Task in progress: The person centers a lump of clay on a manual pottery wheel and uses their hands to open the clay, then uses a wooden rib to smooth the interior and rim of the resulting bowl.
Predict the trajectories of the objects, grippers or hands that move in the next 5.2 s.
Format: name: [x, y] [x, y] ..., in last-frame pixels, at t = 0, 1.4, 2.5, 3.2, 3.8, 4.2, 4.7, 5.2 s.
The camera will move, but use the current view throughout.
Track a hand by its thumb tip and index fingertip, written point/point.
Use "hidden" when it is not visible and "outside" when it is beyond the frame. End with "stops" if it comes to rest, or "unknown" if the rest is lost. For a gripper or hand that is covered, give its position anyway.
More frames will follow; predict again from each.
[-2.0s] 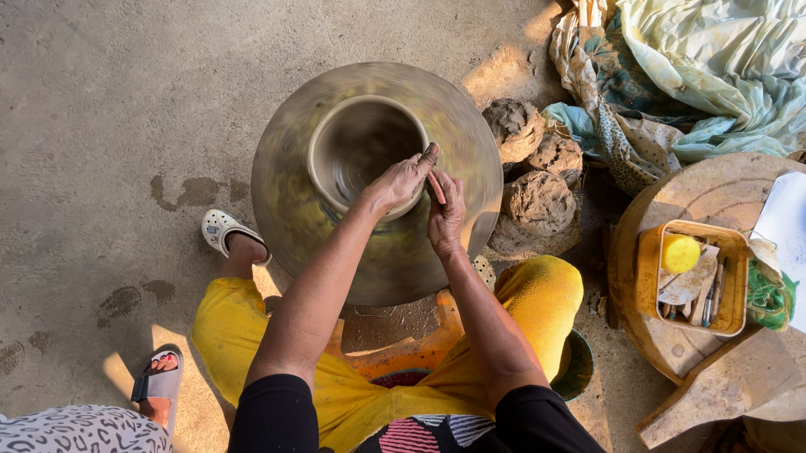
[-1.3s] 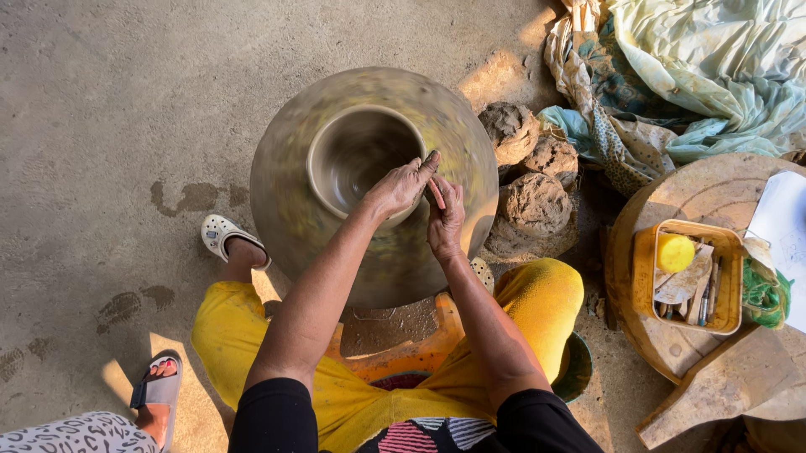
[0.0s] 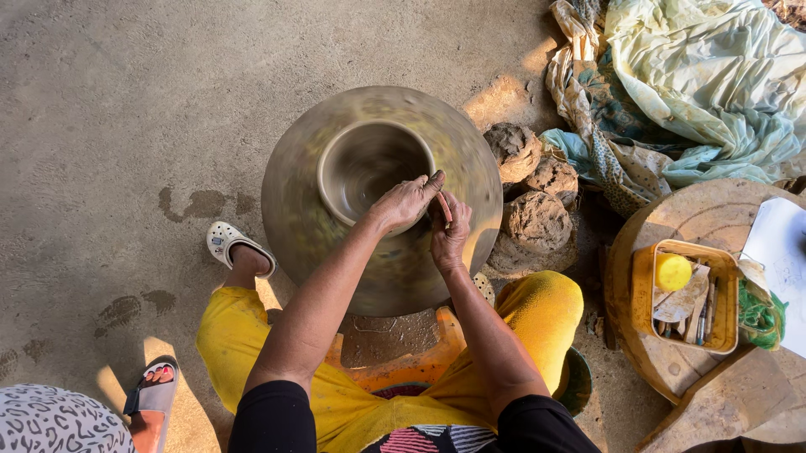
flat wooden rib: [443, 206] [586, 191] [610, 298] [452, 189] stops
left hand: [440, 175]/[421, 179] [274, 159]/[259, 146] [305, 264]/[303, 279] [433, 342]/[433, 331] [428, 341]/[429, 329] [280, 225]/[257, 230] [416, 266]/[417, 254] [433, 147]/[423, 189]
right hand: [435, 210]/[442, 192] [569, 204]/[630, 191] [626, 299]/[642, 280] [447, 198]/[451, 176] stops

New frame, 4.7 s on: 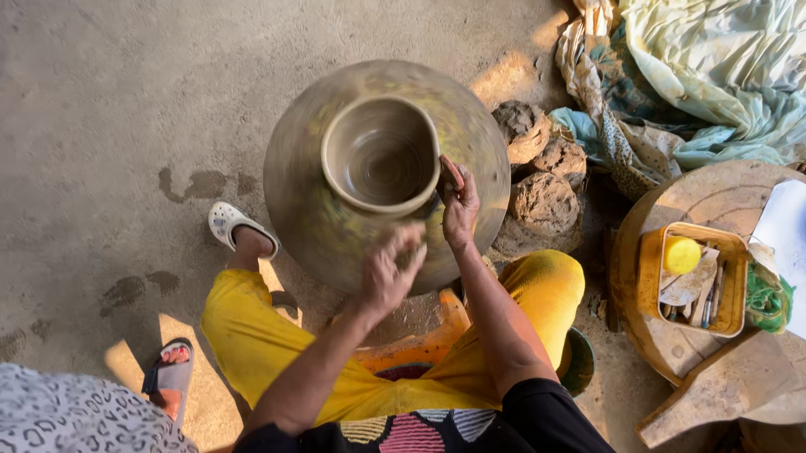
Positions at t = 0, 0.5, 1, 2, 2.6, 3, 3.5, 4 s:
left hand: [421, 252]/[421, 240] [439, 131]/[427, 174] [452, 131]/[448, 172] [455, 137]/[440, 172] [454, 139]/[439, 170] [414, 149]/[395, 106] [390, 148]/[366, 149] [451, 147]/[440, 175]

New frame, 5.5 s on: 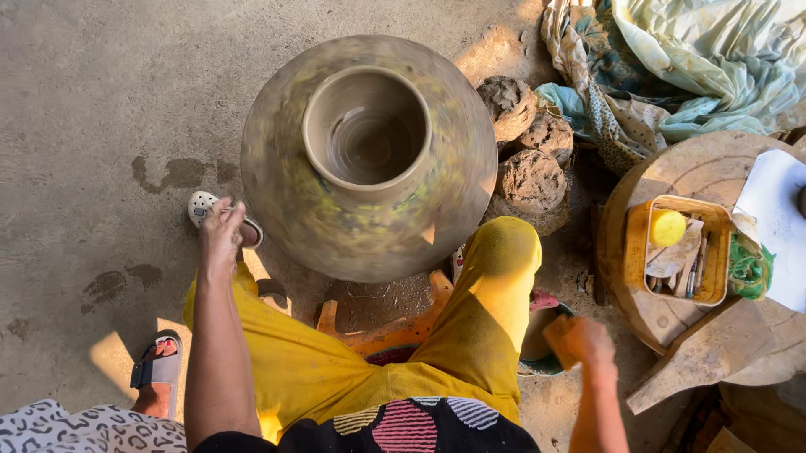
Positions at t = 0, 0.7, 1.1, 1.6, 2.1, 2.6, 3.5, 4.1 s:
round pottery wheel: [369, 159] [374, 165] [370, 166] [360, 170] [353, 185] [370, 163] stops
thin cutting wire: hidden hidden hidden hidden hidden hidden [402, 270] [380, 131]
left hand: [241, 203]/[233, 195] [276, 227]/[257, 221] [287, 257]/[276, 257] [381, 273]/[374, 261] [378, 231]/[362, 216] [423, 328]/[420, 308] [368, 282]/[370, 275] [255, 128]/[297, 122]
right hand: [579, 310]/[575, 306] [578, 238]/[590, 219] [487, 176]/[485, 146] [492, 173]/[494, 152] [495, 178]/[499, 155] [438, 208]/[429, 192] [442, 263]/[432, 270] [538, 126]/[510, 113]

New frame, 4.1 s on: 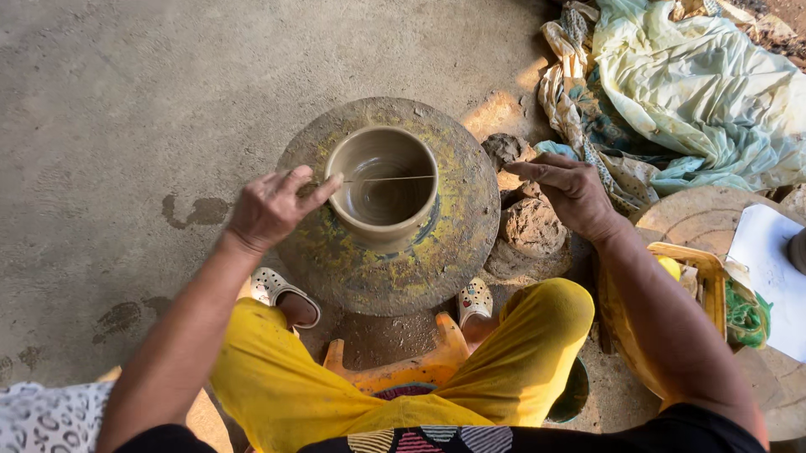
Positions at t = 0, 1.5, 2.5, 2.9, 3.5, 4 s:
wet clay bowl: [382, 182] [382, 182] [382, 182] [382, 182] [383, 189] [373, 167]
left hand: [296, 171]/[334, 168] [338, 260]/[341, 244] [384, 368]/[387, 340] [387, 266]/[320, 226] [399, 244]/[333, 218] [398, 229]/[334, 205]
right hand: [537, 176]/[514, 166] [442, 207]/[433, 211] [429, 340]/[424, 338] [422, 252]/[441, 193] [405, 237]/[428, 196] [420, 219]/[415, 186]

